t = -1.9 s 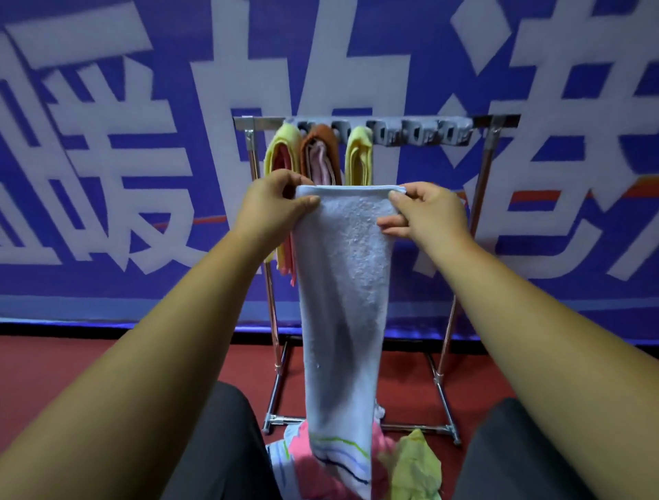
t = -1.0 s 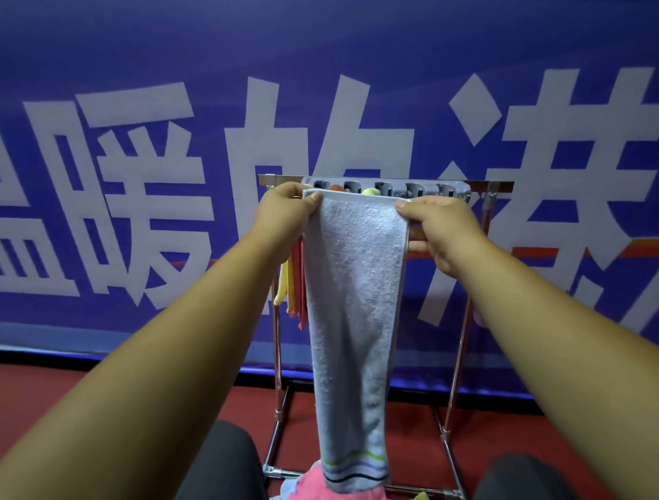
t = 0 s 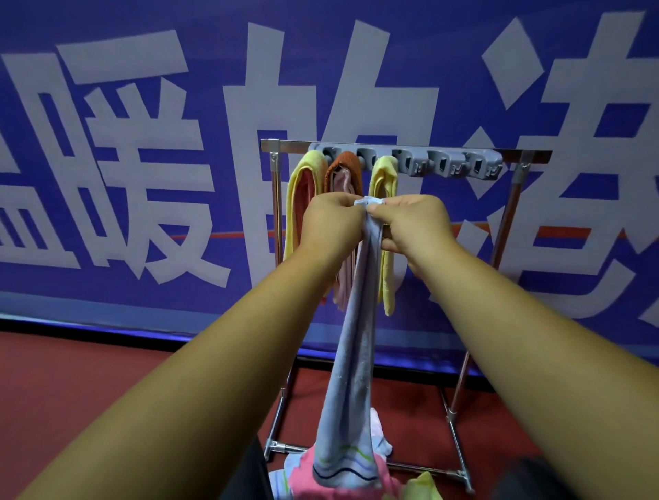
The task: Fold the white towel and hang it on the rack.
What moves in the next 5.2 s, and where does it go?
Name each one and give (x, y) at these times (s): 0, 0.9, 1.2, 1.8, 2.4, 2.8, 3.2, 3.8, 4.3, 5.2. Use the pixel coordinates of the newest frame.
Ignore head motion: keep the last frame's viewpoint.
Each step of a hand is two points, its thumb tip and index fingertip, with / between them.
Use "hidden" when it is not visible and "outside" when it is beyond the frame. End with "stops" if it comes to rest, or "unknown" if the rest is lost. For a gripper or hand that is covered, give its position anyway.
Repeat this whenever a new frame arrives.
white towel with striped end: (353, 345) (356, 322) (350, 317) (370, 303) (363, 305) (357, 314) (364, 318) (373, 354) (366, 334) (371, 345)
left hand: (357, 216)/(371, 205) (372, 205)/(335, 197) (371, 244)/(360, 247) (359, 188)/(360, 189) (355, 217)/(359, 264) (334, 322)/(341, 326) (381, 358)/(352, 353) (346, 341)/(344, 351) (358, 329)/(351, 339) (346, 354)/(340, 343)
right hand: (367, 209)/(372, 207) (375, 203)/(373, 199) (383, 183)/(378, 183) (414, 202)/(357, 229) (385, 229)/(363, 239) (377, 280)/(370, 284) (377, 302)/(385, 301) (395, 379)/(395, 361) (367, 371)/(384, 385) (389, 356)/(385, 358)

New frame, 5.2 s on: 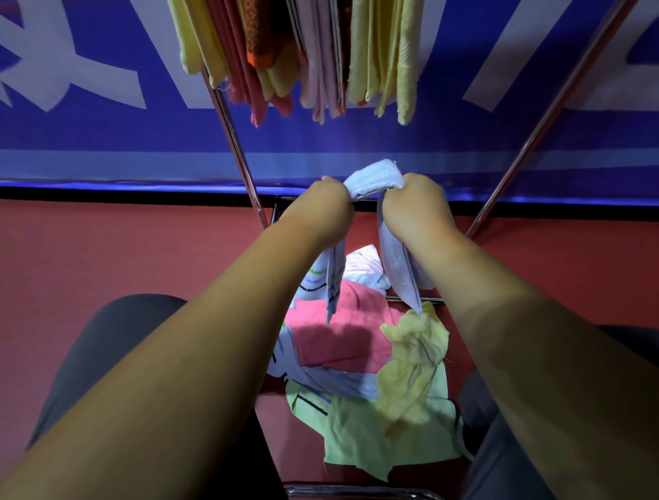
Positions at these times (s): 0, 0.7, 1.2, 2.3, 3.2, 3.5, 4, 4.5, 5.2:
white towel with striped end: (373, 179) (388, 174) (392, 184) (416, 144) hidden hidden outside outside outside
left hand: (333, 196)/(323, 179) (352, 211)/(344, 225) (345, 226)/(345, 224) (385, 161)/(369, 160) unknown
right hand: (401, 195)/(395, 198) (410, 187)/(401, 191) (418, 193)/(414, 196) (447, 173)/(431, 179) unknown

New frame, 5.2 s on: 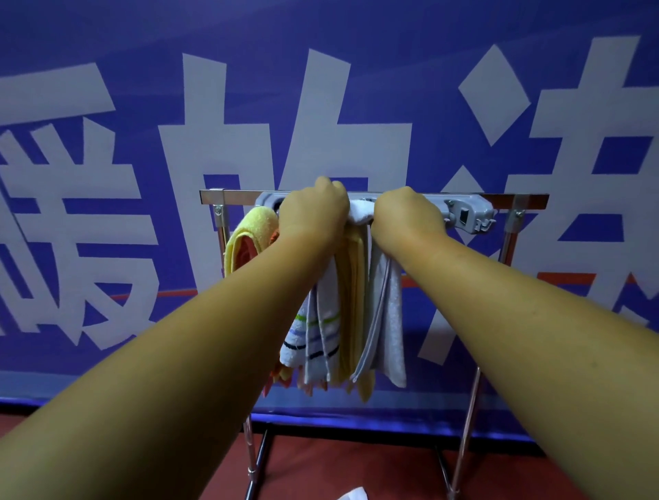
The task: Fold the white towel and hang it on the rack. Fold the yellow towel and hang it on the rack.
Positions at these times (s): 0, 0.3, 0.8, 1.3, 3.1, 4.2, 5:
white towel with striped end: (360, 211) (357, 222) (348, 228) (346, 227) (346, 229) hidden hidden
left hand: (323, 212)/(324, 195) (324, 224)/(324, 214) (327, 285)/(326, 262) (311, 306)/(308, 286) (333, 354)/(326, 345) outside unknown
right hand: (389, 220)/(387, 211) (396, 239)/(389, 245) (368, 283)/(379, 289) (380, 321)/(379, 315) (347, 349)/(353, 337) outside outside

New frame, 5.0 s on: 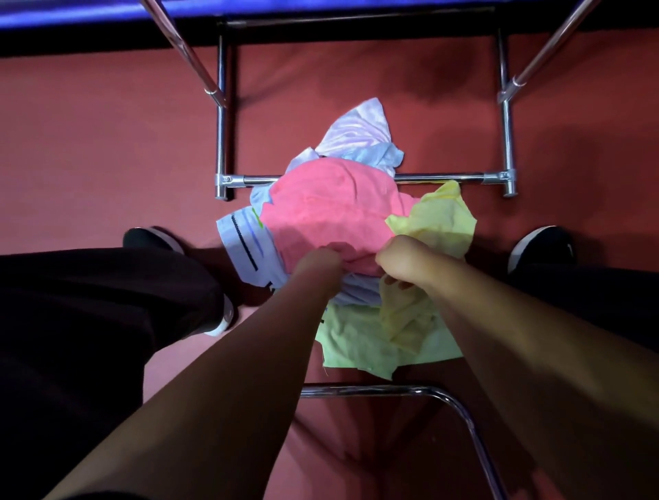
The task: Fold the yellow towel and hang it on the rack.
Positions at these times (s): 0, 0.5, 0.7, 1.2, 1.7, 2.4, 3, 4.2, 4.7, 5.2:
yellow towel: (424, 242) (427, 247) (428, 250) (410, 265) (396, 218) (471, 116) (385, 194) (344, 187) (345, 178) (340, 164)
right hand: (386, 261)/(386, 265) (393, 278)/(395, 276) (394, 300)/(395, 292) (404, 239)/(401, 240) (430, 177)/(426, 153) outside outside/(482, 74) outside outside outside

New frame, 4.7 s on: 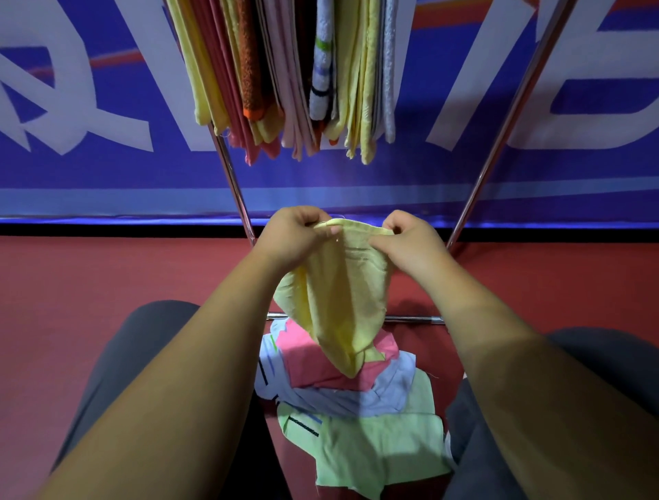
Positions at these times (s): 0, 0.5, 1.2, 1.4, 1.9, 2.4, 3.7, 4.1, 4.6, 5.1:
yellow towel: (340, 289) (338, 285) (341, 282) (341, 285) (340, 287) (342, 296) (355, 280) (360, 278) (365, 275) (354, 268)
left hand: (338, 228)/(331, 235) (324, 225)/(306, 231) (291, 240)/(290, 236) (286, 224)/(288, 224) (277, 232)/(289, 226) (312, 243)/(316, 236) (310, 258)/(315, 242) (322, 238)/(327, 239) (337, 238)/(314, 245) (318, 210)/(310, 191)
right hand: (373, 242)/(388, 240) (380, 224)/(384, 235) (378, 209)/(368, 220) (356, 227)/(349, 236) (363, 233)/(355, 236) (354, 248)/(337, 249) (380, 219)/(380, 216) (393, 208)/(393, 208) (398, 211)/(399, 205) (397, 201)/(403, 183)

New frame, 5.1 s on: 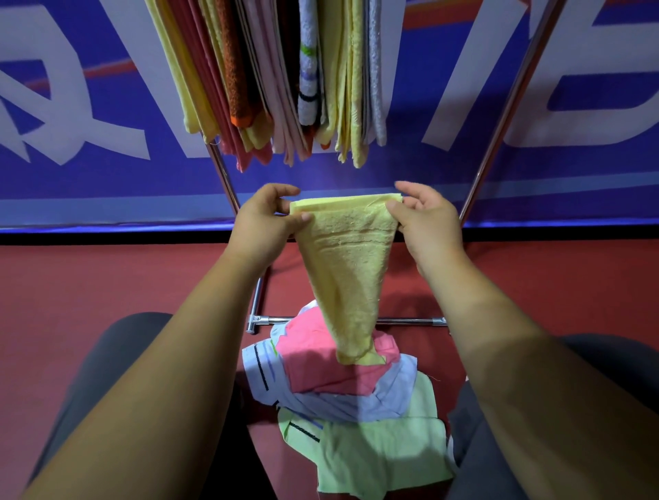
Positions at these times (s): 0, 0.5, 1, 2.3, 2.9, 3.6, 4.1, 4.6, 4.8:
yellow towel: (347, 273) (340, 268) (344, 154) (335, 181) (338, 230) (335, 199) (335, 189) (337, 177) (347, 156)
left hand: (309, 216)/(300, 197) (298, 196)/(293, 201) outside outside outside outside outside outside outside
right hand: (390, 205)/(395, 186) (397, 191)/(395, 185) outside outside outside outside outside outside outside/(341, 10)

